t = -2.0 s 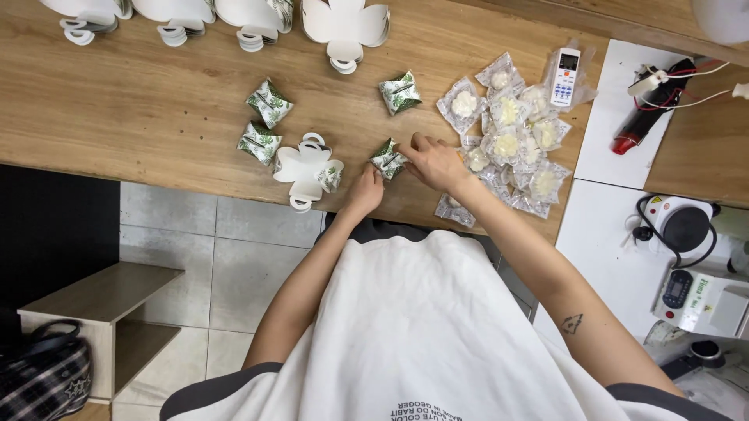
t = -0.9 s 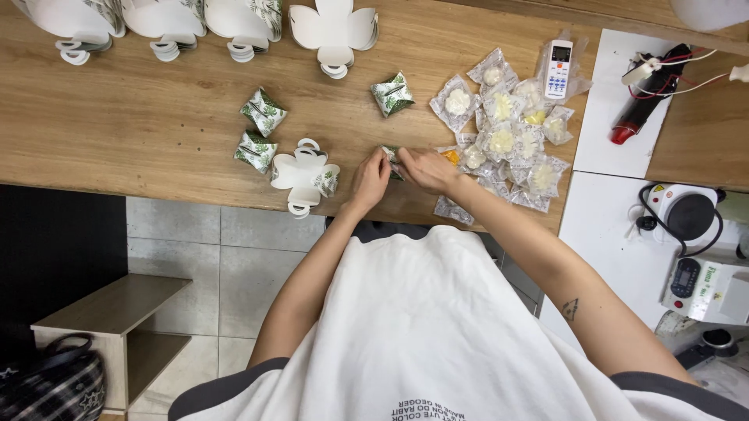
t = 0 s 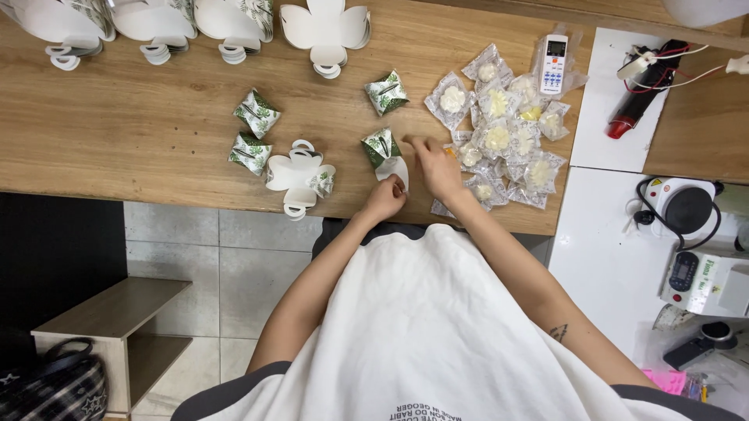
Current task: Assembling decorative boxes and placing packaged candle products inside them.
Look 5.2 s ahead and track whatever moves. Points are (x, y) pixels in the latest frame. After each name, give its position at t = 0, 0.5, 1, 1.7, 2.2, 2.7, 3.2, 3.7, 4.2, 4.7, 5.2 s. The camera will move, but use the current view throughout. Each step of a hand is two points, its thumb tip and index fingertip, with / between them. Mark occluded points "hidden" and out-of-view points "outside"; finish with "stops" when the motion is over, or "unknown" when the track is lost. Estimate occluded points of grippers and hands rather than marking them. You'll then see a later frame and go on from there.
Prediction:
green leaf-print paper box: (384, 156) (382, 170) (382, 162) (384, 160) (382, 155) (385, 157) (389, 157) (399, 158) (378, 199) (286, 207) (289, 210)
cream flower candle in clear packet: hidden hidden hidden hidden (383, 162) (390, 156) (423, 132) (521, 108) (477, 165) stops
left hand: (405, 193)/(403, 187) (400, 198)/(394, 189) (380, 165)/(380, 160) (383, 159)/(380, 156) (370, 155)/(369, 153) (387, 188)/(386, 128) (388, 186)/(380, 128) (378, 170)/(376, 157) (356, 186)/(355, 174) (293, 199)/(282, 181) (286, 204)/(276, 181)
right hand: (417, 159)/(409, 143) (396, 169)/(395, 164) (397, 169)/(398, 164) (396, 168)/(395, 164) (401, 168)/(406, 148) (399, 165)/(407, 154) (447, 142)/(447, 136) (537, 133)/(536, 133) (409, 213)/(411, 167) (320, 216)/(311, 185) (327, 233)/(320, 204)

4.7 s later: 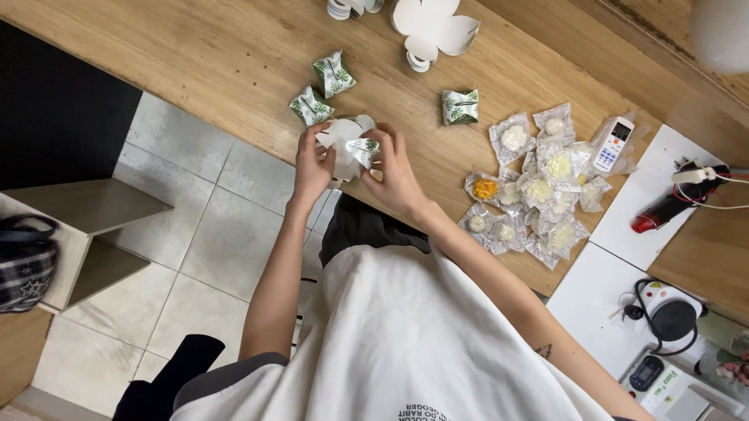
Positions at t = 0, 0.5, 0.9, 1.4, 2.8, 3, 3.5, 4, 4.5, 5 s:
green leaf-print paper box: (349, 147) (340, 155) (335, 153) (367, 118) stops
green leaf-print paper box: (460, 108) (460, 108) (460, 108) (443, 100) (432, 118) (435, 124) (442, 123) (443, 122) (450, 111) (454, 117)
left hand: (331, 146)/(325, 123) (320, 149)/(318, 122) (323, 156)/(329, 149) (388, 145)/(380, 126) (397, 114)/(391, 114) (400, 115)/(396, 116) (406, 116)/(402, 114) (408, 118)/(404, 116) (419, 115)/(413, 113) (427, 142)/(410, 105)
right hand: (364, 169)/(366, 133) (356, 190)/(358, 159) (382, 162)/(386, 145) (444, 101)/(446, 92) (423, 128)/(428, 122) (423, 131)/(427, 125) (426, 131)/(429, 126) (428, 133)/(421, 125) (424, 133)/(434, 113) (444, 129)/(444, 104)

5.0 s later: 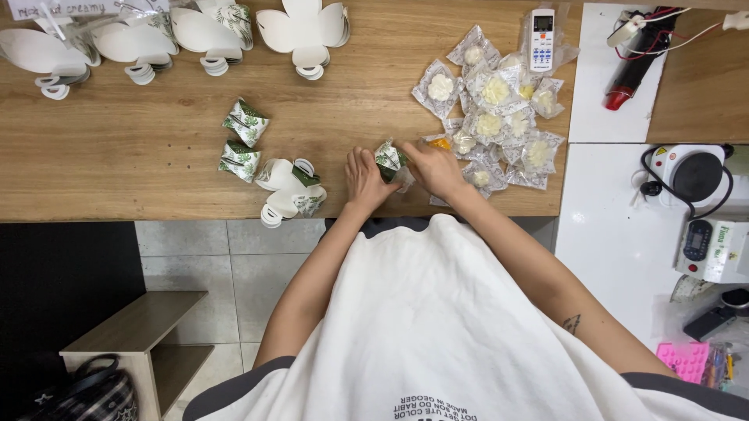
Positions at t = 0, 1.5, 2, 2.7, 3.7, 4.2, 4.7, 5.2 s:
green leaf-print paper box: (392, 163) (386, 148) (383, 146) (381, 155) (375, 140) (377, 181) (233, 269) (274, 245)
stack of unfolded paper boxes: (289, 195) (289, 195) (289, 195) (289, 195) (289, 195) (289, 195) (289, 195) (302, 228)
cream flower candle in clear packet: hidden hidden (387, 145) (391, 144) (477, 126) (519, 201) stops
left hand: (401, 181)/(372, 155) (386, 145)/(384, 139) (373, 147)/(367, 144) (368, 178)/(386, 124) (385, 172)/(382, 140) (390, 171)/(382, 157) (311, 235)/(299, 225) (307, 229)/(301, 219)
right hand: (408, 166)/(401, 146) (396, 153)/(398, 148) (399, 168)/(407, 155) (391, 157)/(402, 145) (499, 133)/(495, 132) (546, 185)/(571, 178) (335, 235)/(340, 192) (354, 230)/(350, 224)

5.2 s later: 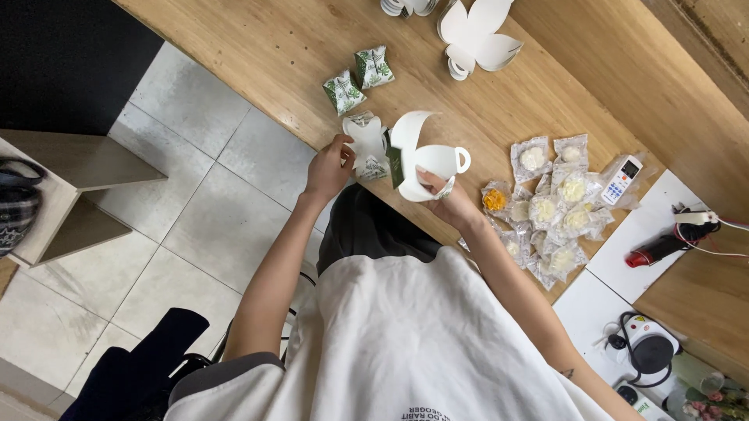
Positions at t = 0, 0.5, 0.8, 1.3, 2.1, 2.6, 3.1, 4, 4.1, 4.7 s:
green leaf-print paper box: (421, 160) (361, 149) (373, 149) (363, 152) (305, 97) stops
green leaf-print paper box: (373, 67) (373, 67) (373, 67) (373, 67) (377, 66) (426, 122) (419, 122) (427, 108) (429, 105) (439, 89)
stack of unfolded paper boxes: (366, 152) (365, 169) (373, 158) (365, 157) (304, 101) stops
left hand: (351, 155)/(348, 142) (370, 175)/(359, 147) (360, 180)/(333, 132) (348, 167)/(320, 144) (341, 186)/(333, 171) (404, 122)/(397, 111) (396, 115)/(389, 115) (400, 108)/(393, 106) (403, 110)/(397, 104) (413, 100)/(409, 95)
right hand: (418, 176)/(409, 168) (376, 155)/(375, 151) (392, 160)/(396, 153) (382, 146)/(407, 116) (398, 77)/(403, 73) (422, 136)/(420, 125) (412, 128)/(418, 123) (416, 132)/(411, 116) (414, 130)/(409, 114) (423, 115)/(432, 104)

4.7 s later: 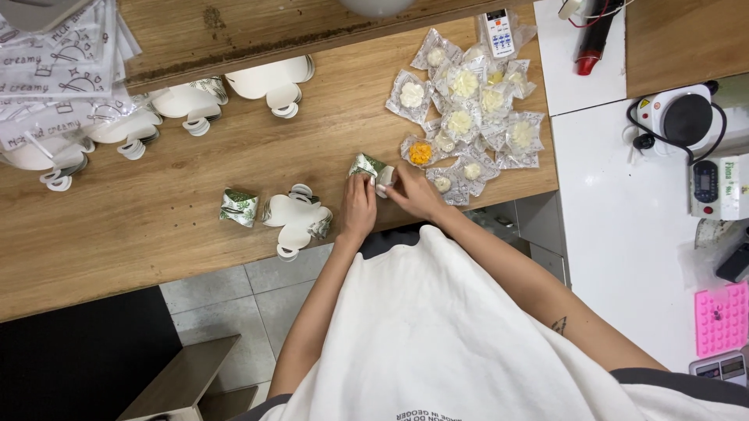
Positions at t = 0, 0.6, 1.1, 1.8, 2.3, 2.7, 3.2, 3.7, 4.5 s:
green leaf-print paper box: (371, 172) (381, 181) (385, 178) (386, 183) (387, 178) (389, 176) (384, 176) (385, 179) (420, 177)
left hand: (372, 181)/(369, 179) (404, 205)/(386, 192) (404, 191)/(398, 191) (384, 183)/(381, 185) (382, 186)/(383, 176) (388, 178)/(388, 176) (384, 175)/(383, 174) (376, 178)/(370, 155) (409, 216)/(418, 172)
right hand: (388, 187)/(393, 174) (396, 180)/(380, 174) (402, 179)/(399, 175) (401, 186)/(398, 180) (397, 185)/(396, 180) (401, 183)/(398, 178) (397, 185)/(398, 166) (412, 184)/(404, 165) (415, 188)/(418, 178)

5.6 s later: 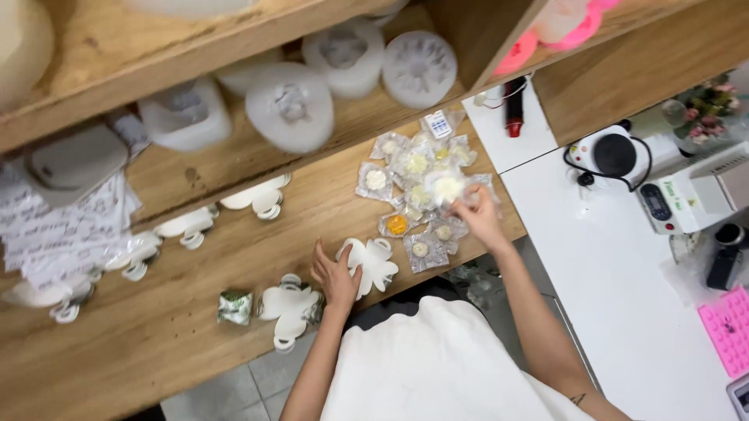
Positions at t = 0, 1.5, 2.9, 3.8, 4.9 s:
green leaf-print paper box: (367, 264) (234, 295) (267, 293) (98, 298) (83, 264)
stack of unfolded paper boxes: (289, 312) (289, 312) (294, 283) (117, 293) (84, 266)
cream flower candle in clear packet: (446, 187) (462, 225) stops
left hand: (360, 266)/(350, 245) (281, 282)/(254, 272) (303, 284)/(273, 282) (142, 301)/(135, 297) (322, 236)/(305, 217)
right hand: (455, 202)/(464, 194) (309, 262)/(304, 241) (337, 288)/(332, 273) (351, 306)/(356, 294) (421, 309)/(426, 292)

